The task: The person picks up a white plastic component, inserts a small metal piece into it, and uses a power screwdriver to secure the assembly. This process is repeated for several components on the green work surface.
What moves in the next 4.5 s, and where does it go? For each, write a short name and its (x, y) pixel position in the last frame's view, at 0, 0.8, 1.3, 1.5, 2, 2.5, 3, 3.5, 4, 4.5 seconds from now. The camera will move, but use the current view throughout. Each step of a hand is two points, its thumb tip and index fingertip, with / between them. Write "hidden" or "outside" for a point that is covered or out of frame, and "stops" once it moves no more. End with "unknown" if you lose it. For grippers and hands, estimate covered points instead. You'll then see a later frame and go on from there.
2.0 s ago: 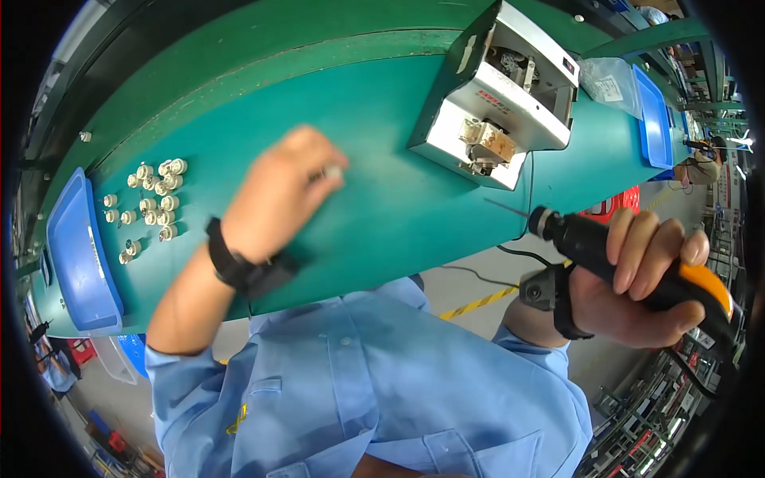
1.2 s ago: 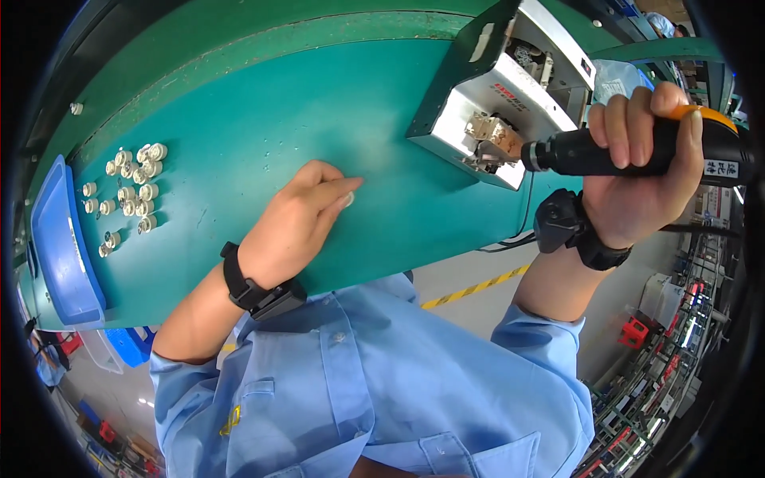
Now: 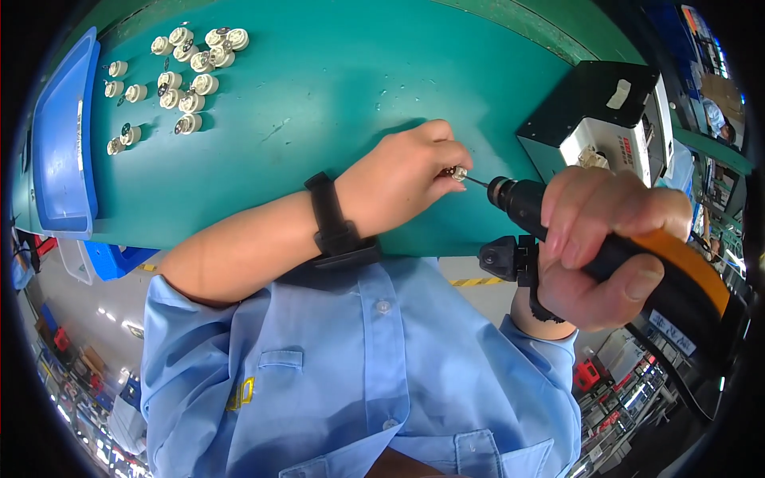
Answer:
black and orange power screwdriver: (616, 257) (674, 290) (695, 245) (667, 260) (626, 267) (624, 271) (631, 272) (657, 318) (677, 296) (695, 240)
white plastic component: (458, 173) (438, 174) (443, 176) (451, 171) (459, 173) (459, 173) (465, 170) outside hidden hidden
white plastic component: hidden hidden hidden hidden hidden hidden hidden hidden (433, 135) (432, 155)
left hand: (454, 187)/(465, 167) (444, 184)/(451, 173) (440, 180)/(453, 169) (455, 181)/(465, 166) (456, 184)/(471, 168) (457, 184)/(472, 170) (459, 172)/(470, 160) outside (442, 149)/(441, 131) (434, 156)/(438, 149)
right hand: (657, 307)/(629, 216) (706, 339)/(718, 285) (726, 280)/(722, 231) (717, 309)/(717, 247) (659, 329)/(648, 234) (647, 310)/(625, 224) (649, 354)/(670, 260) (678, 380)/(696, 331) (695, 355)/(716, 288) (725, 283)/(721, 224)

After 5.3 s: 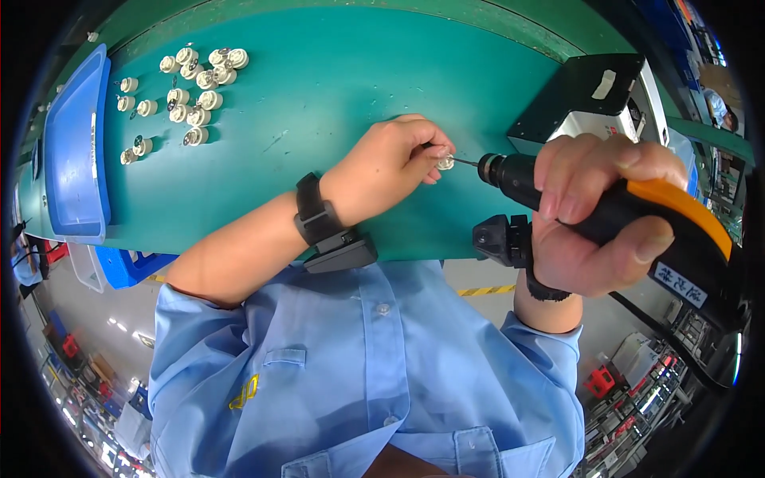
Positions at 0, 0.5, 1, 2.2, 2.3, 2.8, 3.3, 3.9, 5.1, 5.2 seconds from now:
black and orange power screwdriver: (610, 217) (610, 216) (687, 290) (617, 239) (612, 234) (657, 284) (664, 295) (684, 275) (623, 234) (623, 231)
white plastic component: (445, 161) (450, 164) (426, 165) (453, 169) (455, 170) (474, 161) outside hidden hidden hidden
white plastic component: hidden hidden hidden hidden hidden hidden hidden (439, 143) (460, 170) (461, 171)
left hand: (445, 157)/(449, 155) (451, 174)/(453, 156) (444, 178)/(448, 161) (452, 180)/(469, 164) (454, 180)/(469, 165) (464, 160)/(471, 150) outside (438, 150)/(444, 136) (457, 183)/(467, 163) (461, 185)/(469, 165)
right hand: (670, 279)/(630, 158) (641, 277)/(606, 158) (719, 347)/(731, 291) (671, 284)/(632, 186) (664, 271)/(621, 179) (680, 369)/(697, 278) (688, 348)/(697, 301) (703, 340)/(719, 262) (672, 318)/(655, 189) (667, 331)/(652, 195)

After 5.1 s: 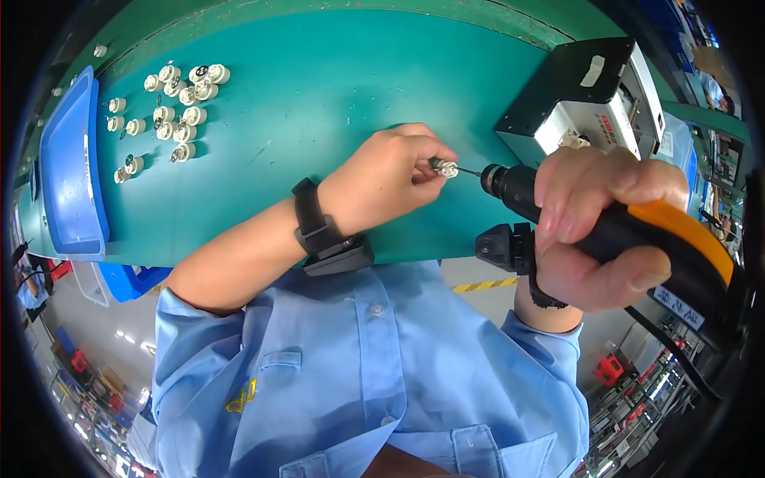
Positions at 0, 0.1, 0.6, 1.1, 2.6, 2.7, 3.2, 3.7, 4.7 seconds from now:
black and orange power screwdriver: (610, 233) (609, 229) (594, 218) (678, 283) (616, 252) (609, 244) (597, 251) (586, 246) (669, 302)
white plastic component: (446, 168) (448, 170) (452, 172) (440, 171) (450, 170) (450, 168) (452, 171) (456, 172) outside
left hand: (443, 182)/(453, 161) (448, 183)/(454, 162) (449, 183)/(454, 163) (446, 181)/(446, 166) (454, 190)/(461, 165) (450, 189)/(458, 164) (449, 184)/(458, 166) (451, 186)/(456, 171) outside
right hand: (667, 322)/(644, 182) (660, 336)/(640, 189) (647, 322)/(609, 189) (710, 379)/(731, 301) (670, 356)/(665, 231) (664, 342)/(654, 222) (651, 342)/(640, 229) (636, 319)/(605, 212) (681, 374)/(702, 285)

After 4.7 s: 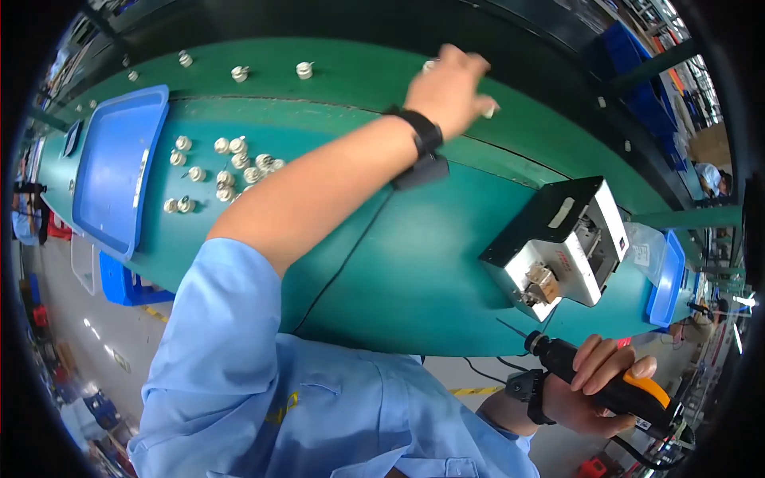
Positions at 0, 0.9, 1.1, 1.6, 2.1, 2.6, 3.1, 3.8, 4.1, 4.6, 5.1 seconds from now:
black and orange power screwdriver: (604, 380) (620, 337) (628, 308) (537, 325) (518, 305) (617, 354) (627, 316) (528, 327) (515, 321) (601, 381) (598, 367)
white plastic component: (429, 67) (431, 229) (429, 272) (431, 274) (430, 274) (434, 277) (438, 281) (431, 277) (432, 274) (523, 151) (528, 98)
white plastic component: hidden hidden hidden hidden hidden hidden hidden hidden hidden (406, 89) (461, 101)
left hand: (489, 104)/(478, 68) (416, 277)/(424, 270) (422, 276)/(427, 266) (429, 283)/(437, 269) (432, 286)/(438, 271) (426, 282)/(435, 273) (429, 274)/(434, 269) (432, 284)/(444, 271) (433, 281)/(445, 270) (522, 163)/(528, 142) (463, 117)/(462, 86)
right hand: (621, 434)/(637, 364) (658, 354)/(648, 317) (674, 315)/(656, 283) (584, 363)/(561, 294) (533, 298)/(517, 261) (665, 396)/(664, 344) (680, 317)/(659, 280) (571, 364)/(543, 293) (528, 357)/(519, 290) (623, 449)/(645, 392) (614, 406)/(623, 359)

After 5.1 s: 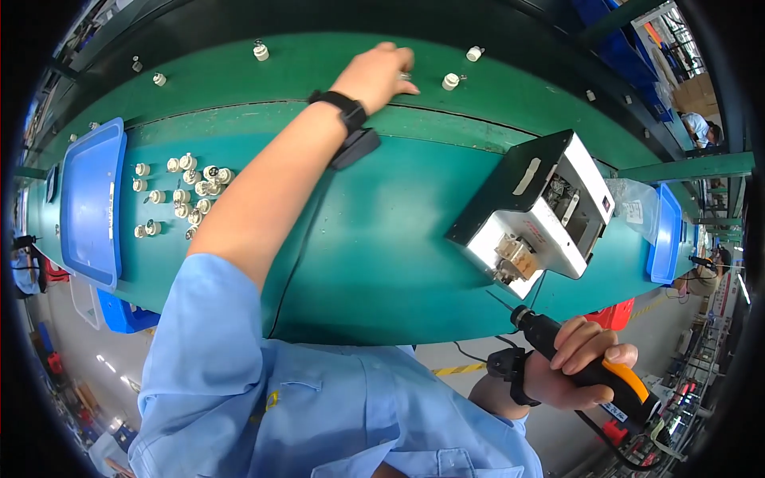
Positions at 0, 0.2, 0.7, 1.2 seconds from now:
black and orange power screwdriver: (583, 362) (574, 378) (551, 356) (546, 373)
white plastic component: (403, 79) (339, 106) (169, 228) (146, 254)
white plastic component: (451, 81) (460, 79) (170, 229) (144, 242)
left hand: (413, 94)/(407, 63) (462, 94)/(465, 79) (191, 223)/(176, 211) (162, 243)/(132, 232)
right hand: (603, 406)/(613, 352) (596, 420)/(607, 365) (591, 373)/(610, 342) (575, 392)/(578, 343)

